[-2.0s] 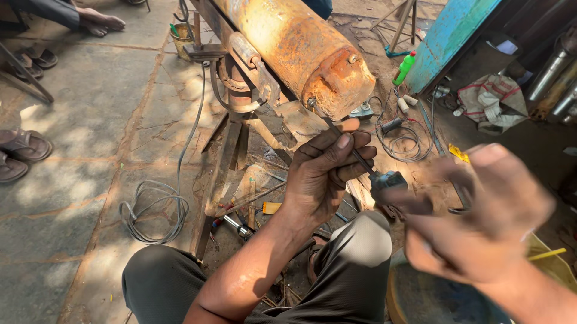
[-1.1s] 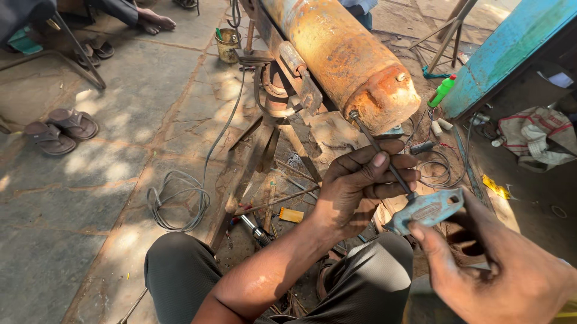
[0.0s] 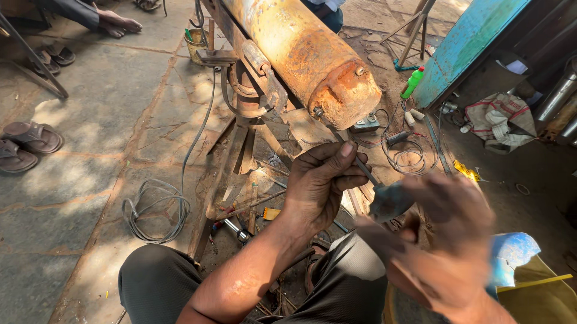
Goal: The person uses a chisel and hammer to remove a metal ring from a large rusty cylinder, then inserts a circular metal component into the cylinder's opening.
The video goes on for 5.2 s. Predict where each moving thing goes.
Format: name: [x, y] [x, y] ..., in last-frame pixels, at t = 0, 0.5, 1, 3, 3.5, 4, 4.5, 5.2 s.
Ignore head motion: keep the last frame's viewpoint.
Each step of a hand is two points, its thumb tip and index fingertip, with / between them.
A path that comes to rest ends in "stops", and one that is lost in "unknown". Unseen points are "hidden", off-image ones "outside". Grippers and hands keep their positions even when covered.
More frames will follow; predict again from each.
blue T-handle hex key: [382, 192] [382, 198] [388, 193] [448, 162] [434, 118] [429, 152] [483, 154] [466, 110]
small metal bolt: [360, 72] [360, 72] [360, 72] [360, 72] [368, 70] [360, 92] hidden hidden
left hand: [346, 148]/[356, 149] [346, 148]/[359, 148] [342, 156]/[370, 139] unknown
right hand: [377, 230]/[382, 197] [394, 222]/[412, 202] [384, 215]/[436, 183] [430, 164]/[437, 136] [519, 126]/[465, 176] [426, 180]/[438, 197] [470, 172]/[511, 110] [496, 174]/[513, 124]

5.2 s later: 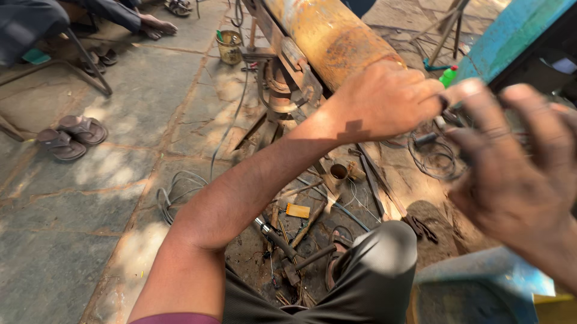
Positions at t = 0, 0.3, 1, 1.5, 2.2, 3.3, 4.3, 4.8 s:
blue T-handle hex key: [451, 108] [474, 146] [481, 147] [480, 156] [478, 158] [463, 169] [475, 158] [468, 150]
left hand: [428, 108]/[462, 89] [422, 110]/[448, 99] [418, 113]/[445, 100] [418, 115]/[443, 103] [417, 117]/[442, 103] stops
right hand: [473, 162]/[483, 120] [513, 148]/[477, 153] [479, 168]/[473, 135] [480, 184]/[483, 139] [469, 166]/[475, 114] [486, 174]/[477, 127] [449, 180]/[463, 135] [463, 168]/[465, 141]

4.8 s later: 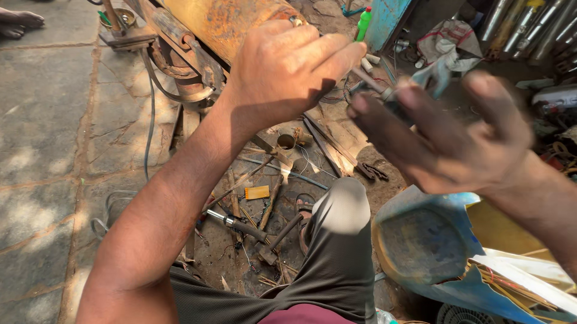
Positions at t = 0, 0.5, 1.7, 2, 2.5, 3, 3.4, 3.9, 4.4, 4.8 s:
blue T-handle hex key: [389, 94] [401, 112] [351, 116] [375, 116] [393, 86] [364, 143] [332, 145] [332, 147] [366, 117] [358, 126]
small metal bolt: [295, 21] [295, 24] [286, 26] [287, 33] hidden hidden hidden hidden hidden hidden
left hand: [331, 72]/[352, 50] [337, 75]/[355, 63] [289, 48]/[292, 18] [279, 34]/[291, 23] [318, 23]/[318, 0] [279, 122]/[297, 129] [293, 92]/[305, 102] [291, 99]/[304, 105] [307, 84]/[320, 88] [314, 86]/[326, 90]
right hand: [388, 113]/[383, 85] [395, 126]/[393, 92] [329, 112]/[348, 100] [351, 99]/[346, 90] [404, 103]/[425, 81] [346, 130]/[358, 119] [329, 129]/[325, 122] [356, 157]/[337, 129] [364, 128]/[359, 104] [378, 116]/[365, 111]

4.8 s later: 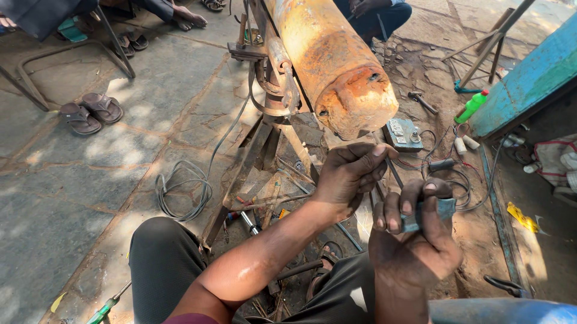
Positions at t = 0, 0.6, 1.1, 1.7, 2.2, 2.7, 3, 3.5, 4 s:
blue T-handle hex key: [408, 205] [379, 192] [397, 179] [397, 173] [403, 174] [408, 195] [402, 169] [416, 190] [395, 196]
left hand: [380, 149]/[391, 157] [359, 154]/[369, 165] [370, 148]/[385, 155] [313, 105]/[353, 134] [340, 89]/[349, 127] [342, 88]/[374, 106] [344, 91]/[378, 105] [345, 90]/[381, 100] [340, 91]/[379, 98]
right hand: [432, 205]/[420, 195] [419, 215]/[399, 217] [448, 187]/[424, 204] [434, 185]/[425, 205] [377, 215]/[401, 200] [425, 205]/[412, 196] [396, 205]/[434, 161] [444, 197]/[423, 185] [441, 201]/[408, 195]

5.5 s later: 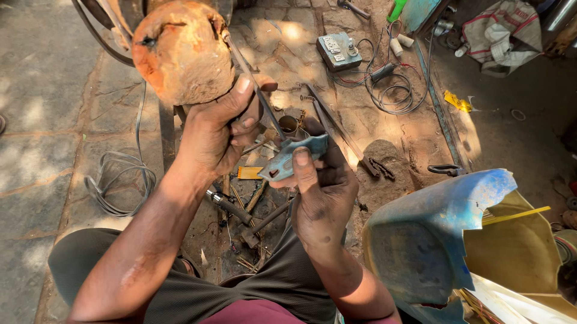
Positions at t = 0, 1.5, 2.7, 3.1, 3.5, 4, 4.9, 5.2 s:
blue T-handle hex key: [288, 146] [319, 130] [295, 98] [310, 135] [326, 115] [308, 107] [311, 132] [321, 122]
rusty round end cap: [184, 54] [224, 67] [228, 67] stops
left hand: [244, 79]/[272, 90] [196, 65]/[248, 77] [202, 66]/[261, 78] [205, 66]/[254, 80] [202, 65]/[256, 79] [201, 64]/[259, 73] [203, 63]/[256, 74] [203, 63]/[253, 71]
right hand: [300, 155]/[307, 124] [327, 133]/[322, 114] [311, 148]/[324, 84] [324, 163]/[324, 104] [316, 139]/[322, 111] [314, 141]/[294, 114] [282, 166]/[341, 72] [305, 147]/[314, 96]

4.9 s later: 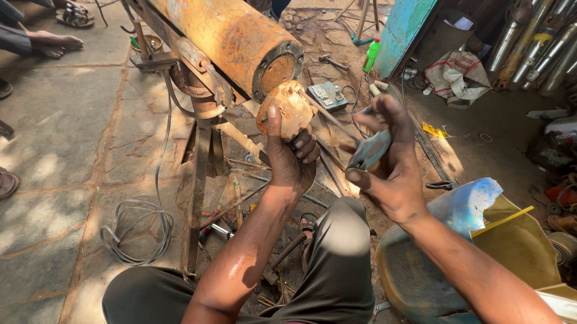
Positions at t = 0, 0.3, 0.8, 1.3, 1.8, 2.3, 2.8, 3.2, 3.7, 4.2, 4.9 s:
blue T-handle hex key: [362, 147] [362, 142] [358, 150] [358, 150] [356, 150] [337, 124] [352, 151] [338, 132] [354, 154] [353, 157] [336, 122]
left hand: [269, 109]/[302, 114] [268, 109]/[301, 113] [268, 107]/[301, 114] [267, 109]/[299, 116] [265, 108]/[300, 116] [258, 109]/[295, 110] [254, 109]/[291, 108] [256, 111]/[292, 114] [261, 110]/[296, 115] stops
right hand: [345, 173]/[378, 106] [352, 162]/[355, 124] [355, 169]/[367, 111] [341, 173]/[366, 120] [356, 165]/[371, 103] [355, 160]/[354, 124] [340, 183]/[370, 117] [346, 170]/[340, 139] [347, 172]/[343, 144] [348, 176]/[371, 132] [360, 158]/[341, 147]

